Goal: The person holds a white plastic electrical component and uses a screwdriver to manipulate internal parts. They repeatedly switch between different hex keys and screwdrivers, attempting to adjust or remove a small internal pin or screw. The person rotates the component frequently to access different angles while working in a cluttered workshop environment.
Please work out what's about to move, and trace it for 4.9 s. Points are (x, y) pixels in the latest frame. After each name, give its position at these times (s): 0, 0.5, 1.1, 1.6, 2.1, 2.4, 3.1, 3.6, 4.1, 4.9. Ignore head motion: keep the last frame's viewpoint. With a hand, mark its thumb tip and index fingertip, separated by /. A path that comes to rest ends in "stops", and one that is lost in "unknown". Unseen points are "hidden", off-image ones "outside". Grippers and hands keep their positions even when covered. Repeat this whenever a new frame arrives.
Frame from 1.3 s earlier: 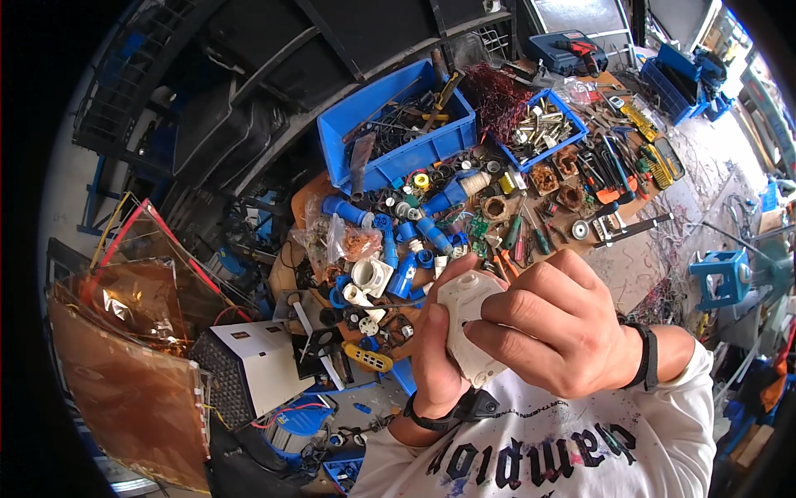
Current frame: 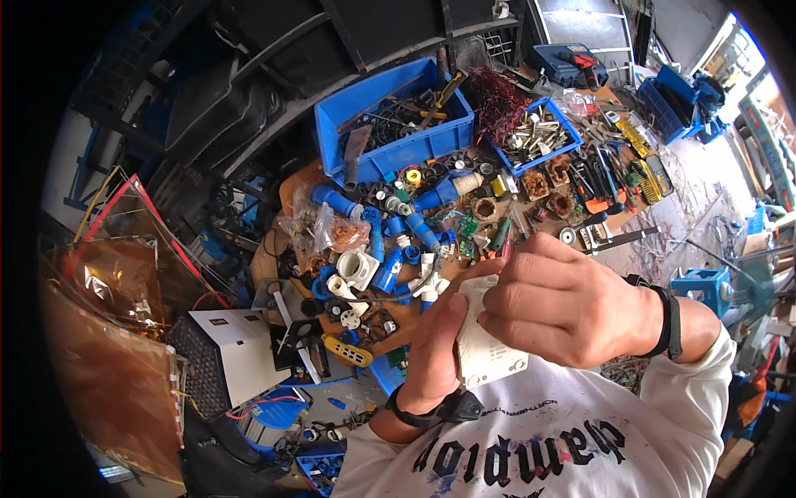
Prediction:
white plastic electrical socket housing: (488, 331) (488, 329) (464, 325) (443, 331) (443, 327) (447, 325) (453, 321) (453, 322) (450, 321) (473, 316)
black hex key: hidden (493, 335) hidden hidden hidden hidden hidden hidden hidden (528, 331)
left hand: (452, 297)/(491, 258) (439, 296)/(486, 250) (391, 340)/(422, 253) (364, 346)/(373, 281) (360, 359)/(361, 288) (366, 356)/(367, 287) (376, 354)/(377, 284) (383, 373)/(378, 302) (385, 370)/(381, 290) (395, 309)/(438, 249)
right hand: (527, 337)/(503, 321) (509, 342)/(507, 333) (480, 348)/(487, 343) (448, 375)/(461, 366) (448, 370)/(462, 363) (453, 364)/(466, 359) (453, 356)/(466, 352) (450, 365)/(469, 362) (452, 361)/(465, 355) (566, 347)/(555, 333)

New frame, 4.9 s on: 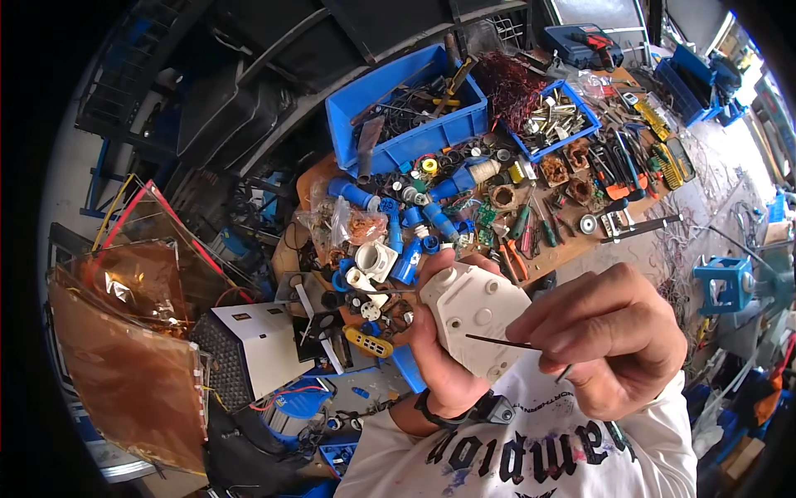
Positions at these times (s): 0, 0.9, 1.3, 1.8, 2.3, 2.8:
black hex key: (522, 346) (481, 344) (480, 337) (506, 355) (509, 352) (510, 343)
left hand: (398, 312)/(441, 249) (407, 310)/(451, 255) (413, 301)/(456, 250) (415, 294)/(462, 242) (416, 294)/(470, 244) (414, 295)/(461, 243)
right hand: (561, 366)/(552, 348) (536, 346)/(495, 369) (494, 372)/(494, 366) (487, 342)/(492, 332) (502, 315)/(478, 324) (484, 334)/(473, 328)

